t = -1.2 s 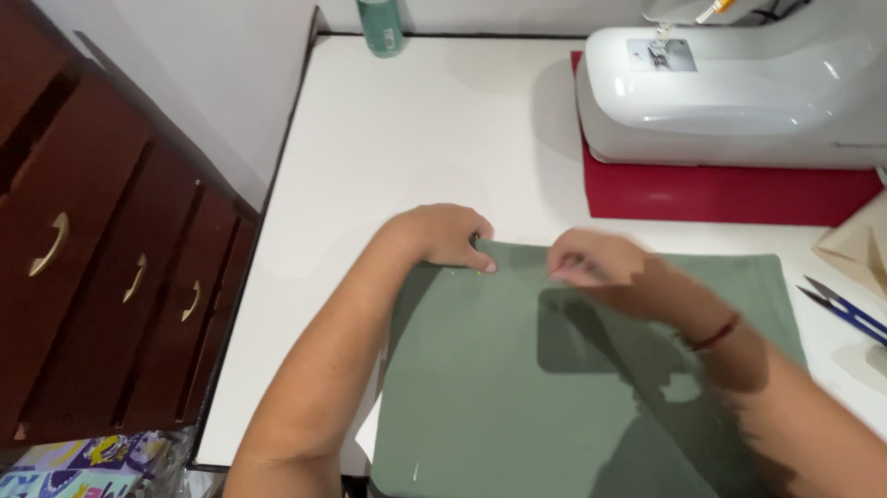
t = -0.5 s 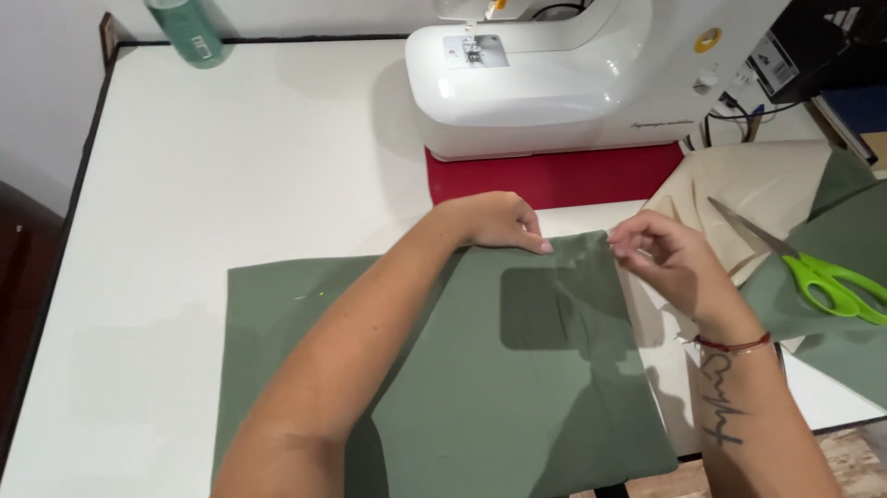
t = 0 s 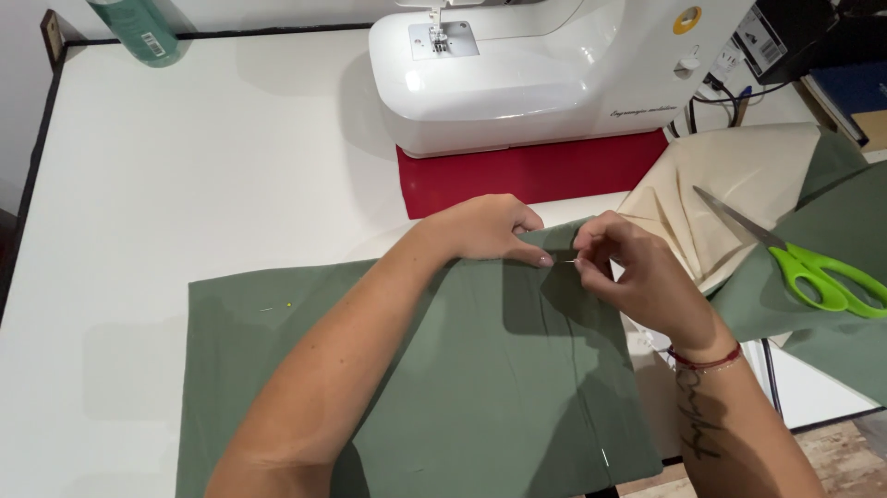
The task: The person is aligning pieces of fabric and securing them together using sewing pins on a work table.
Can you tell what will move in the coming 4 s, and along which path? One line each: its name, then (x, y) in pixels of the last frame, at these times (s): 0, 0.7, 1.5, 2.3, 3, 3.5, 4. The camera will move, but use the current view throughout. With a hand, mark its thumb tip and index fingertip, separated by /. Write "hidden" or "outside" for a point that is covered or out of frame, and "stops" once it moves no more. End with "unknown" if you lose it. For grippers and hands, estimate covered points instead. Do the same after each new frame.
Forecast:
folded green fabric piece: (423, 379) (421, 380) (421, 378) (421, 376) (416, 386) (416, 386) (405, 385)
left hand: (537, 259)/(538, 252) (538, 260)/(539, 259) (543, 270)/(544, 263) (540, 282)/(550, 274) (481, 244)/(497, 210) (175, 426)/(161, 435) (179, 464)/outside
right hand: (573, 270)/(574, 249) (569, 272)/(573, 254) (573, 268)/(580, 244) (561, 277)/(570, 247) (598, 261)/(601, 205) (645, 381)/(640, 339) (622, 402)/(619, 379)

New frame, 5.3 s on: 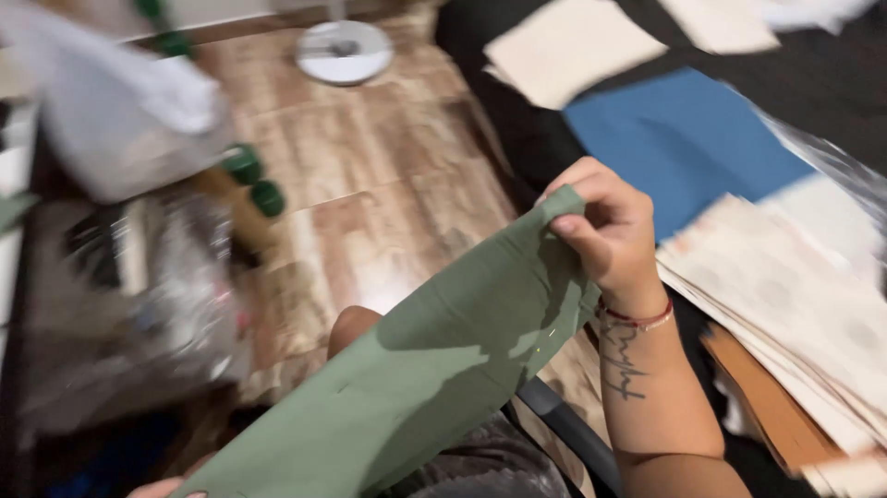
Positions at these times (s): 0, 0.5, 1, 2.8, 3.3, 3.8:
folded green fabric piece: (409, 371) (582, 274) (747, 301) hidden hidden hidden
left hand: (104, 436)/(121, 421) (292, 345)/(285, 297) (250, 379)/(247, 355) unknown
right hand: (552, 223)/(552, 214) (719, 247)/(747, 204) (783, 325)/(802, 327) outside outside unknown

